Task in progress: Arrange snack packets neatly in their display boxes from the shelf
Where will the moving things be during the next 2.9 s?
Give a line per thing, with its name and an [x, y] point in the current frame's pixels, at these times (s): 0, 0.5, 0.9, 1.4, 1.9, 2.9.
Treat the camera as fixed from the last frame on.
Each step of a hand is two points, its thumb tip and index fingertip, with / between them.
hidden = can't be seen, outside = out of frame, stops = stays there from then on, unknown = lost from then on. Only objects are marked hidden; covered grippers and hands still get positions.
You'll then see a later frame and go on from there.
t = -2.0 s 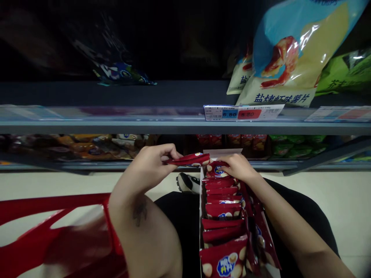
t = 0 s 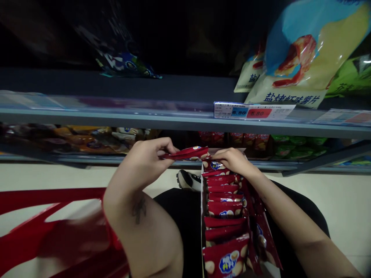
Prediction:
red snack packet: [188, 154] [192, 156] [195, 157] [203, 153] [213, 150] [211, 159]
right hand: [221, 161]/[209, 162] [221, 168]/[220, 164] [223, 163]/[224, 165] [235, 170]/[232, 171] [233, 169]/[228, 168] [232, 179]/[226, 176]

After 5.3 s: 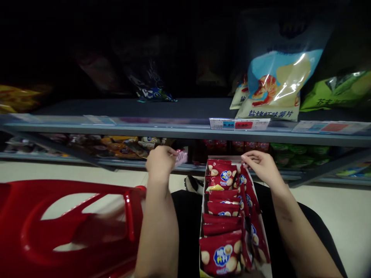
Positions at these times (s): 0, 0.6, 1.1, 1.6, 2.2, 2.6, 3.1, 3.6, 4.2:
red snack packet: [221, 177] [222, 181] [220, 174] [221, 188] [224, 185] [224, 187] [226, 188] [221, 194] [222, 193]
left hand: [177, 156]/[177, 156] [201, 180]/[199, 167] [216, 182]/[210, 169] [217, 201]/[212, 199] [206, 180]/[207, 179] [206, 175]/[212, 172] [212, 176]/[213, 180] [214, 174]/[214, 175] [208, 183]/[207, 190]
right hand: [241, 157]/[241, 159] [232, 188]/[230, 174] [230, 175]/[226, 169] [232, 183]/[233, 184] [240, 172]/[238, 169] [230, 170]/[231, 170] [230, 174]/[231, 174] [224, 190]/[220, 186] [257, 212]/[256, 217]

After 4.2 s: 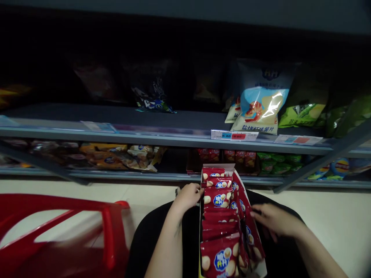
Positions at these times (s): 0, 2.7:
right hand: [250, 213]/[248, 220] [224, 210]/[222, 196]

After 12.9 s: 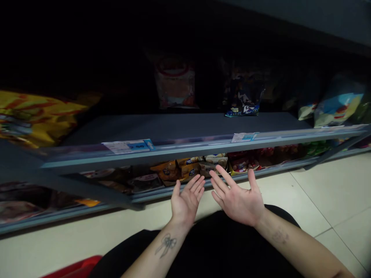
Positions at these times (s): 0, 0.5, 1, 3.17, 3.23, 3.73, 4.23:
display box of cream snack packets: [214, 165] [213, 164] [215, 164] [210, 243] [207, 246] [204, 250] [209, 240]
left hand: [182, 179]/[201, 175] [208, 267]/[228, 242] [212, 233]/[221, 228] [159, 261]/[169, 261] [157, 267]/[163, 265] [171, 270]/[176, 258] [185, 277]/[190, 240]
right hand: [248, 171]/[215, 166] [218, 176]/[219, 176] [218, 177]/[219, 175] [244, 189]/[241, 188] [249, 192]/[248, 197] [238, 192]/[240, 201] [216, 177]/[223, 182]

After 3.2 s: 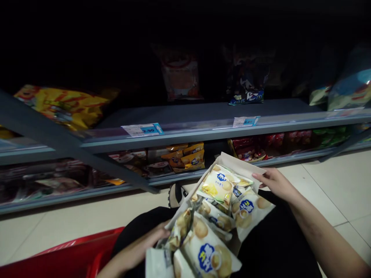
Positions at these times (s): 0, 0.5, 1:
left hand: [169, 233]/[174, 233] [181, 236]/[186, 229] [193, 245]/[198, 218]
right hand: [252, 176]/[251, 181] [241, 176]/[243, 185] [221, 164]/[228, 169]

